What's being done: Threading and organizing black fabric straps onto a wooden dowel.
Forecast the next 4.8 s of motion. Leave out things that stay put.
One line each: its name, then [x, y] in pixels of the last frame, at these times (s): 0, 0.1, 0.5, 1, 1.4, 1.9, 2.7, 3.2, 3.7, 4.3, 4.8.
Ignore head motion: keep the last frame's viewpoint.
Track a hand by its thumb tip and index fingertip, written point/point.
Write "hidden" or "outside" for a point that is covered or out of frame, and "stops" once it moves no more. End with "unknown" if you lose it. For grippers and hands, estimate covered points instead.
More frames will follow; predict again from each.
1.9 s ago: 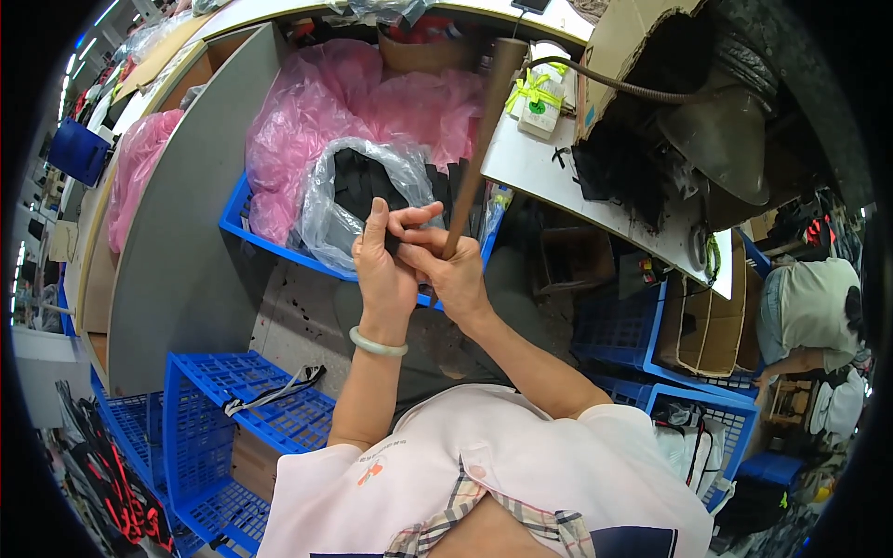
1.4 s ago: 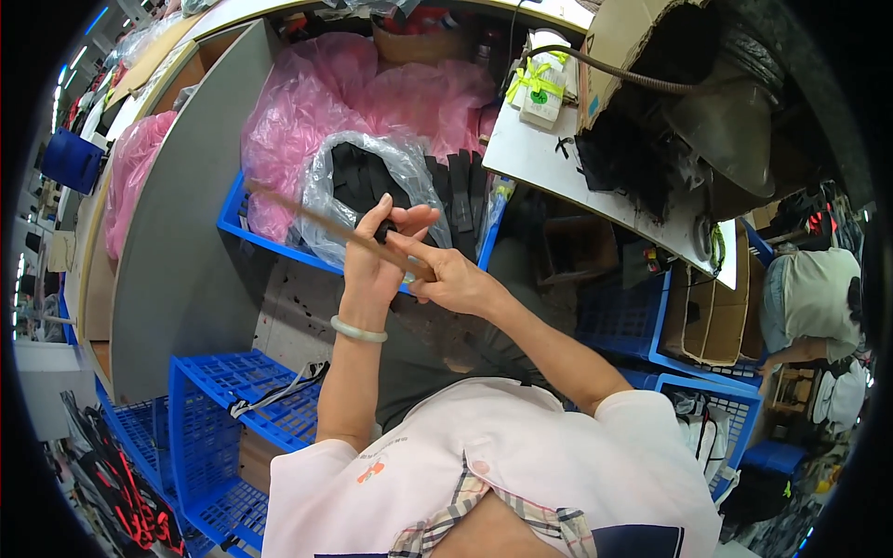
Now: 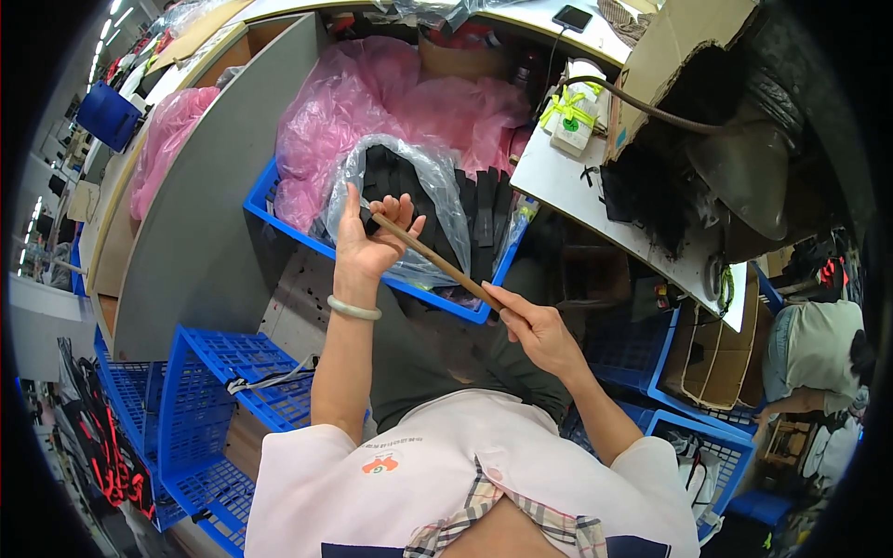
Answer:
wooden dowel: [438, 261] [434, 262] [424, 264] [448, 238] [417, 179] [437, 248] [420, 199] [458, 241] [573, 219] [457, 209] [418, 177]
black fabric sleeve: [371, 220] [366, 221] [368, 202] [384, 190] [409, 181] [361, 186] [402, 190] [427, 183] [414, 223] [465, 313] [395, 250]
left hand: [342, 186]/[364, 213] [338, 186]/[360, 212] [372, 174]/[378, 214] [389, 152]/[394, 200] [439, 177]/[442, 228] [380, 169]/[406, 222] [417, 195]/[454, 242] [413, 177]/[435, 176] [412, 227]/[411, 231] [469, 328]/[473, 348] [408, 245]/[415, 247]
right hand: [504, 315]/[491, 285] [503, 316]/[489, 287] [463, 309]/[449, 286] [481, 270]/[491, 288] [461, 244]/[466, 268] [479, 279]/[485, 295] [473, 262]/[472, 281] [485, 276]/[478, 298] [534, 278]/[534, 290] [464, 275]/[472, 277] [419, 214]/[419, 213]

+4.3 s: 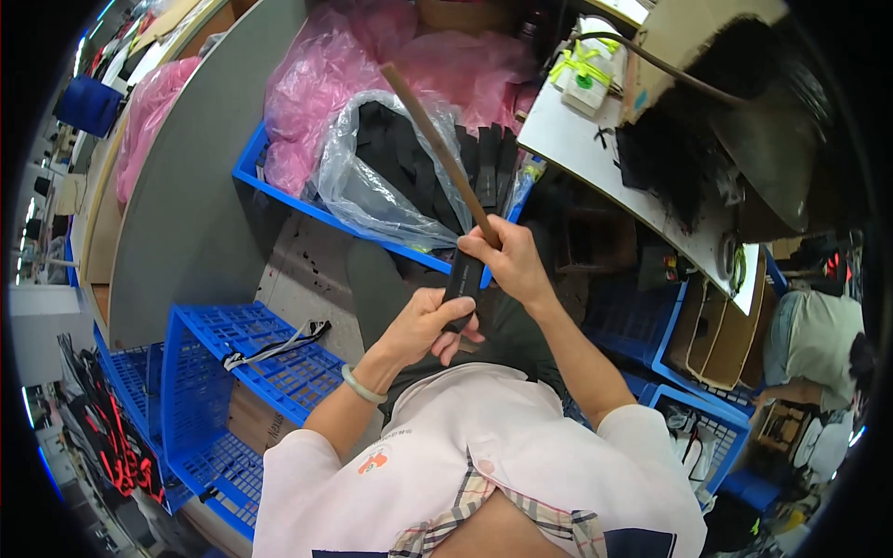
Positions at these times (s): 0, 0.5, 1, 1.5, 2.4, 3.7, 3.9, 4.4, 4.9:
wooden dowel: [453, 170] [412, 136] [363, 131] [348, 116] [431, 203] [400, 229] [445, 186] [385, 251] [405, 282]
black fabric sleeve: [463, 285] [387, 213] [337, 191] [349, 155] [394, 230] [338, 213] [357, 217] [350, 214] [375, 200]
long black strap: hidden hidden hidden [401, 172] [507, 341] [457, 354] [480, 342] [492, 337] [460, 288]
left hand: [468, 302]/[472, 324] [401, 208]/[409, 209] [347, 186]/[349, 183] [376, 156]/[368, 152] [430, 232]/[430, 234] [364, 189]/[383, 189] [362, 188]/[373, 191] [374, 190]/[377, 187] [402, 186]/[398, 182]
right hand: [463, 243]/[471, 244] [413, 175]/[413, 173] [371, 166]/[377, 163] [392, 157]/[401, 147] [453, 253]/[457, 242] [429, 287]/[426, 274] [438, 266]/[435, 253] [429, 248]/[430, 235] [426, 276]/[420, 246]

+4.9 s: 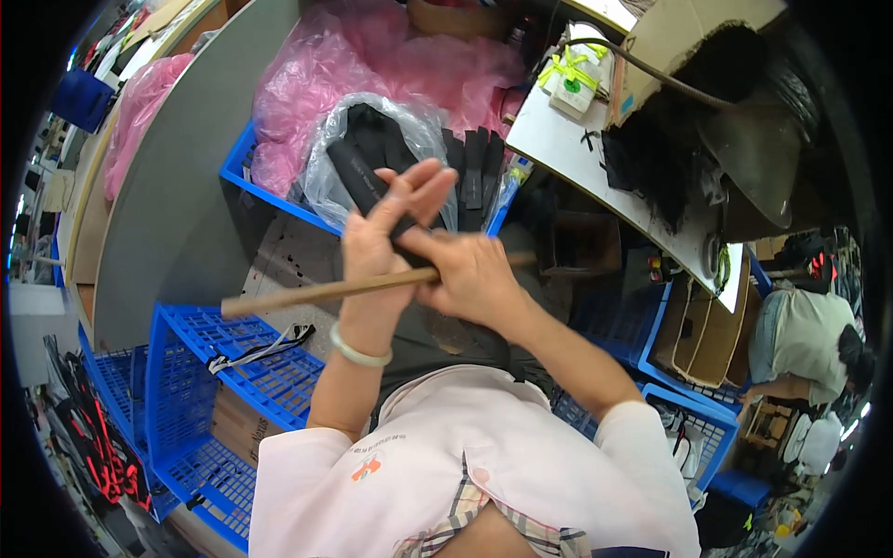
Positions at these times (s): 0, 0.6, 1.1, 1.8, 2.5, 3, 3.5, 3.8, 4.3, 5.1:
wooden dowel: [398, 279] [399, 255] [577, 223] [509, 134] [505, 128] [521, 167] [495, 235] [588, 251] [613, 291] [648, 235]
black fabric sleeve: [371, 197] [362, 169] [415, 188] [468, 249] [477, 238] [453, 202] hidden hidden hidden hidden
long black strap: [453, 286] [425, 226] [439, 250] [465, 261] [477, 238] [453, 205] hidden hidden hidden hidden
left hand: [399, 183]/[394, 179] [391, 161]/[404, 158] [443, 174]/[464, 183] [490, 245]/[512, 262] [482, 267]/[489, 274] [460, 216]/[465, 223] [391, 166]/[390, 167] [555, 169]/[560, 163] [633, 171]/[619, 160] [624, 151]/[613, 151]
right hand: [419, 273]/[414, 244] [423, 270]/[417, 233] [495, 232]/[496, 212] [469, 193]/[468, 183] [476, 168]/[487, 183] [516, 209]/[513, 227] [519, 247]/[519, 232] [609, 243]/[615, 231] [628, 287]/[632, 284] [633, 265]/[633, 254]

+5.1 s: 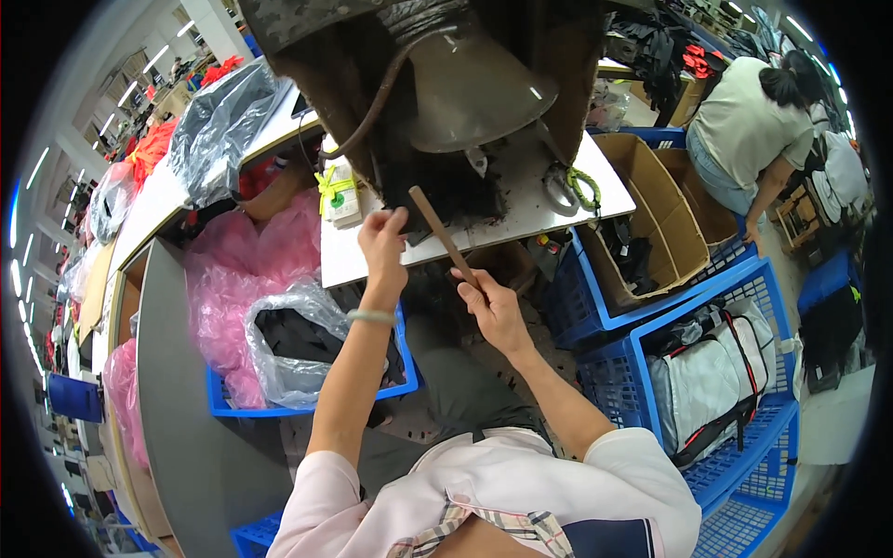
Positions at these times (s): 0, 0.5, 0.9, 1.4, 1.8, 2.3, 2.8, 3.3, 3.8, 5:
wooden dowel: [455, 255] [454, 301] [429, 342] [411, 360] [399, 339] [386, 341] [403, 317] [428, 334] [371, 336] [375, 359]
black fabric sleeve: [405, 212] [367, 256] [380, 318] [381, 357] [369, 375] [370, 365] [383, 337] [376, 339] [361, 353] [343, 341]
left hand: [397, 211]/[393, 217] [369, 271]/[370, 282] [370, 322]/[363, 337] [370, 347]/[373, 358] [362, 353]/[374, 350] [365, 352]/[377, 344] [395, 349]/[378, 322] [379, 340]/[380, 323] [351, 357]/[354, 349] [330, 345]/[337, 338]
right hand: [460, 291]/[461, 279] [432, 313]/[442, 316] [404, 352]/[396, 336] [399, 359]/[393, 351] [386, 358]/[381, 350] [384, 350]/[374, 338] [398, 326]/[407, 322] [385, 328]/[389, 319] [363, 355]/[366, 350] [355, 336]/[344, 311]

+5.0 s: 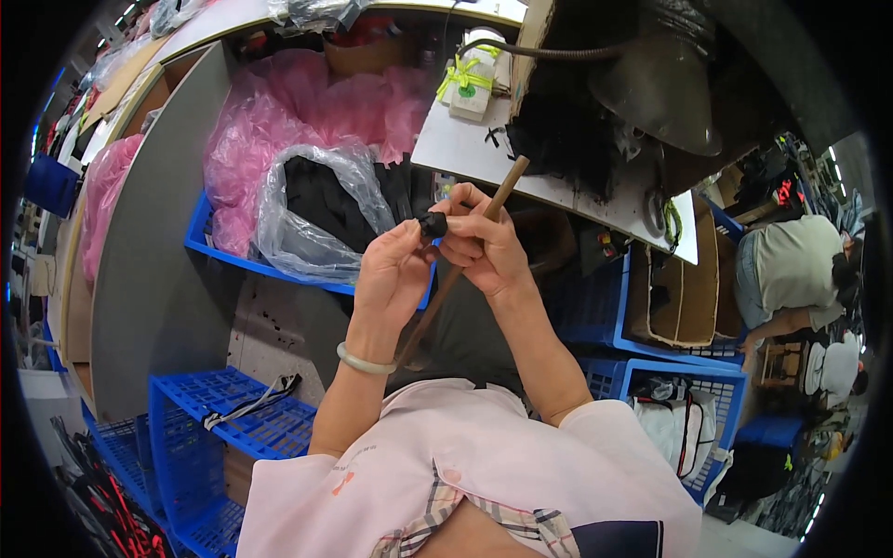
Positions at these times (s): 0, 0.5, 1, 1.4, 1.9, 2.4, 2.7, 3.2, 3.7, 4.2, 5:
wooden dowel: [462, 262] [465, 235] [421, 276] [425, 252] [432, 240] [458, 229] [448, 221] [449, 244] [453, 250] [424, 278] [384, 255]
black fabric sleeve: [433, 226] [416, 230] [381, 262] [380, 236] [370, 239] [350, 220] [364, 220] [376, 235] [381, 242] [359, 246] [359, 248]
left hand: [411, 222]/[424, 219] [400, 226]/[405, 242] [358, 242]/[367, 253] [372, 242]/[372, 223] [355, 242]/[364, 229] [336, 238]/[344, 226] [342, 243]/[350, 245] [358, 257]/[369, 234] [364, 260]/[376, 232] [322, 233]/[355, 220] [363, 219]/[398, 218]
right hand: [455, 228]/[454, 196] [433, 229]/[431, 194] [398, 252]/[373, 220] [390, 232]/[377, 213] [387, 238]/[386, 222] [401, 227]/[412, 217] [395, 227]/[400, 207] [401, 231]/[406, 205] [405, 236]/[411, 227] [381, 263]/[375, 275] [356, 256]/[355, 263]

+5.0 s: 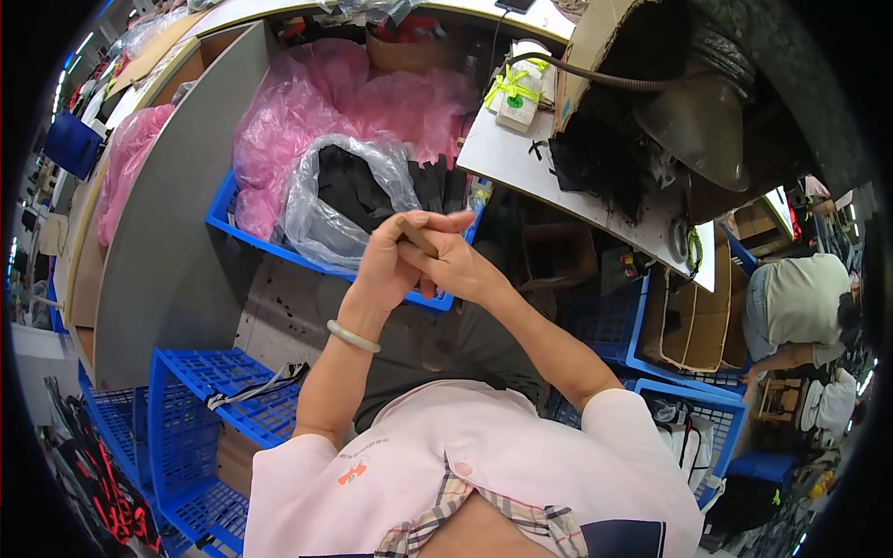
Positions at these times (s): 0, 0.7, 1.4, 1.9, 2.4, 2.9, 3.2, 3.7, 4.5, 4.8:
wooden dowel: [430, 251] [465, 253] [477, 263] [421, 288] [463, 263] [389, 254] [392, 254] [396, 194] [420, 221] [394, 203]
black fabric sleeve: [406, 241] [431, 247] [402, 225] [395, 226] [370, 229] [322, 203] [312, 207] [334, 129] [336, 166] [357, 180]
left hand: [416, 213]/[450, 217] [416, 203]/[426, 224] [388, 180]/[406, 189] [395, 182]/[412, 186] [368, 189]/[376, 209] [298, 168]/[312, 190] [289, 163]/[303, 193] [358, 157]/[388, 182] [360, 140]/[368, 201] [317, 163]/[396, 200]
right hand: [403, 248]/[398, 256] [447, 263]/[444, 254] [454, 276]/[450, 239] [424, 295]/[405, 246] [445, 282]/[431, 265] [465, 303]/[452, 284] [470, 302]/[458, 285] [465, 269]/[460, 272] [482, 279]/[481, 292] [458, 271]/[440, 283]

